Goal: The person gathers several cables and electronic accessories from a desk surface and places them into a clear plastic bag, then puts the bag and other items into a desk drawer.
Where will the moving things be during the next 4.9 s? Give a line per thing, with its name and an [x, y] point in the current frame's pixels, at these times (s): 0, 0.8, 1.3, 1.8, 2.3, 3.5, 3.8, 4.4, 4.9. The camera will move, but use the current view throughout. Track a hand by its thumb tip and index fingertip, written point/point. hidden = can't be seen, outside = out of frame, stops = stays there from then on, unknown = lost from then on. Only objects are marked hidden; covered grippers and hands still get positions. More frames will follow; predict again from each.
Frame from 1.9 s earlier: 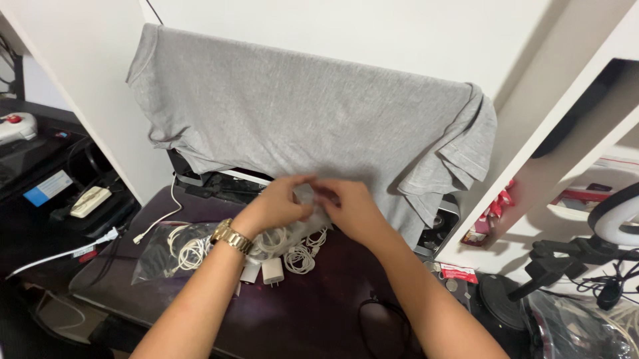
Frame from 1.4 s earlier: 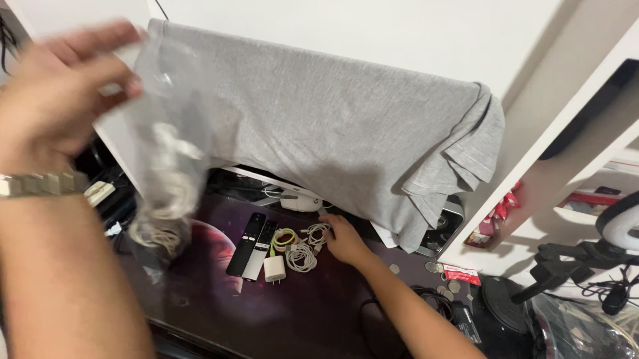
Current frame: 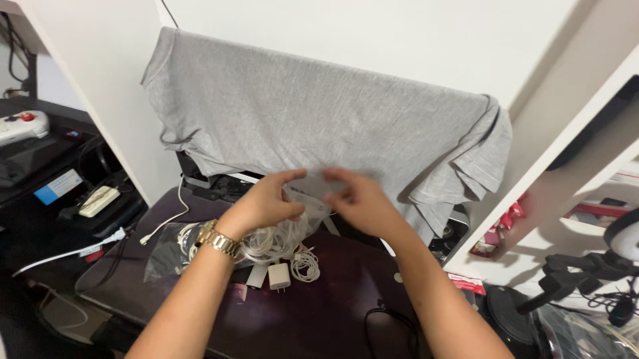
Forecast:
clear plastic bag of cables: [250, 239] [173, 167] [187, 185] [222, 208] [213, 222] [185, 159] [247, 207] [241, 228] [241, 228]
large coiled white cable: [265, 241] [178, 197] [192, 194] [230, 220] [235, 221] [177, 183] hidden hidden hidden
bundled white cable: [305, 265] [314, 256] [309, 246] [319, 244] [336, 201] hidden hidden hidden hidden
short black cable: [389, 331] [389, 331] [389, 331] [389, 331] [389, 331] [379, 330] [382, 280] [354, 220] [343, 208]
left hand: [300, 210]/[303, 174] [128, 90]/[132, 45] [168, 139]/[170, 95] [225, 187]/[235, 149] [288, 230]/[300, 190] [163, 83]/[172, 62] [255, 160]/[267, 137] [326, 215]/[309, 190] [311, 209]/[323, 202]
right hand: [327, 200]/[326, 174] [317, 256]/[318, 246] [309, 241]/[306, 235] [318, 239]/[313, 228] [340, 200]/[333, 186] [392, 310]/[396, 294] [386, 302]/[384, 290] [384, 229]/[383, 228] [364, 232]/[352, 228]

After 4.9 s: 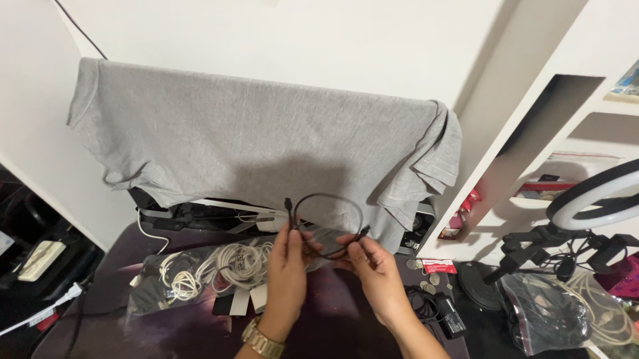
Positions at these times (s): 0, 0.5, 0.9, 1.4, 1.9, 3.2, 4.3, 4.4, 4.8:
clear plastic bag of cables: [225, 269] [225, 269] [225, 269] [225, 269] [225, 269] [223, 277] [128, 249] [117, 246] [203, 235]
short black cable: [326, 224] [328, 271] [333, 276] [335, 289] [333, 289] hidden hidden hidden hidden
black power adapter with cord: [437, 312] [437, 312] [437, 312] [437, 312] [437, 312] [437, 312] [420, 315] [417, 312] [369, 294]
left hand: [296, 232]/[305, 222] [307, 250]/[314, 240] [319, 267]/[323, 258] [327, 278]/[343, 258] [330, 275]/[341, 266] [317, 250]/[314, 220] unknown
right hand: [352, 246]/[339, 243] [351, 249]/[332, 253] [341, 259]/[328, 271] [339, 274]/[331, 280] [356, 261]/[331, 273] [314, 242]/[319, 237] [417, 334]/[422, 282] [415, 332]/[419, 287] [382, 295]/[381, 275]

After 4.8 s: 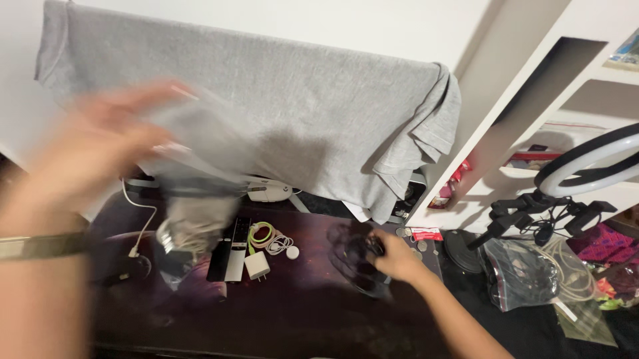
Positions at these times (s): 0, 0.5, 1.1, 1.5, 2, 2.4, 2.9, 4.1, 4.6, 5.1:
clear plastic bag of cables: [195, 194] [276, 218] stops
black power adapter with cord: [359, 257] [358, 258] [354, 268] [345, 266] [339, 271] [356, 275] [354, 265] [350, 269] [363, 270] [357, 274]
left hand: [170, 139]/[180, 96] [333, 227]/[323, 222] [331, 247]/[334, 248] [326, 237]/[328, 244] [303, 224]/[310, 232] [261, 185]/[271, 192] [296, 194]/[297, 190] [320, 215]/[307, 204] [293, 165]/[288, 177] [308, 201]/[313, 213]
right hand: [370, 259]/[370, 240] [351, 250]/[356, 233] [364, 249]/[360, 241] [356, 259]/[351, 240] [352, 255]/[346, 246] [361, 261]/[355, 262] [332, 235]/[329, 235] [355, 227]/[348, 231] [352, 227]/[350, 213] [366, 201]/[357, 212]

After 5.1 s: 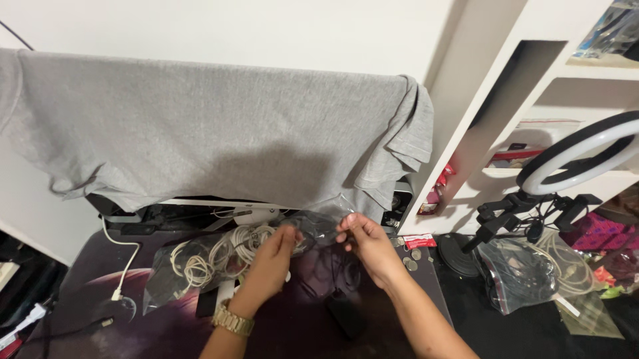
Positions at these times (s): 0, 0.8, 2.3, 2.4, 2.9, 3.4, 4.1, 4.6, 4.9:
black power adapter with cord: [341, 301] [344, 307] [303, 319] [301, 318] [300, 315] [321, 226] [407, 127] [308, 235] [339, 183]
left hand: [289, 225]/[297, 235] [320, 217]/[343, 219] [299, 230]/[300, 232] [298, 227]/[304, 231] [297, 219]/[298, 232] [298, 220]/[298, 231] [303, 241]/[311, 260] [238, 201]/[243, 207] [307, 232]/[311, 232]
right hand: [350, 218]/[342, 230] [344, 209]/[334, 225] [326, 225]/[320, 253] [346, 211]/[329, 236] [348, 181]/[328, 190] [329, 216]/[327, 237] [395, 126]/[397, 93] [310, 246]/[322, 257] [347, 187]/[326, 177]

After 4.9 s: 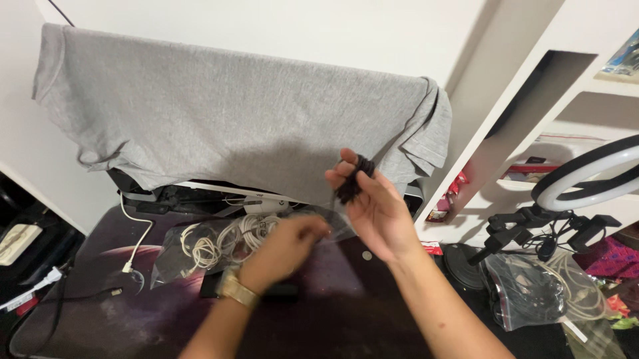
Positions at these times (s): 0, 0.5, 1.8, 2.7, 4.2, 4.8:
black power adapter with cord: [354, 179] [321, 222] [344, 265] [355, 245] [350, 255] [308, 200]
left hand: [318, 226]/[323, 226] [305, 195]/[303, 224] [335, 251]/[343, 239] [336, 235]/[339, 226] [333, 257]/[338, 226] [306, 198]/[297, 162]
right hand: [363, 183]/[343, 173] [338, 218]/[322, 225] [354, 238]/[340, 245] [346, 247]/[373, 232] [342, 264]/[346, 239] [321, 190]/[326, 163]

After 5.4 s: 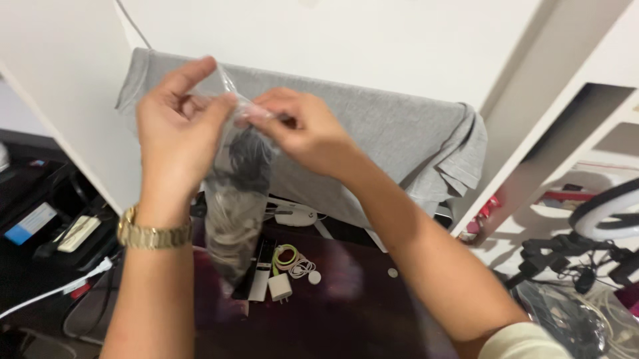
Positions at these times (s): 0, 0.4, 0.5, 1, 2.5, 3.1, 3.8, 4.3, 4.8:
clear plastic bag of cables: [238, 189] [246, 165] [259, 177] [333, 236] [364, 295] [366, 291] [409, 307] [449, 320] outside
black power adapter with cord: [245, 160] [245, 162] [257, 174] [335, 204] hidden hidden hidden hidden hidden
left hand: [236, 99]/[217, 63] [226, 65]/[142, 14] [248, 83]/[203, 42] [309, 130]/[310, 142] [331, 255]/[325, 233] [326, 245]/[313, 233] [368, 261]/[417, 280] [420, 294]/[461, 296] outside
right hand: [255, 116]/[254, 118] [230, 28]/[255, 49] [242, 38]/[255, 33] [361, 209]/[359, 147] [365, 296]/[374, 265] [383, 317]/[381, 270] outside/[455, 297] outside/[588, 355] outside

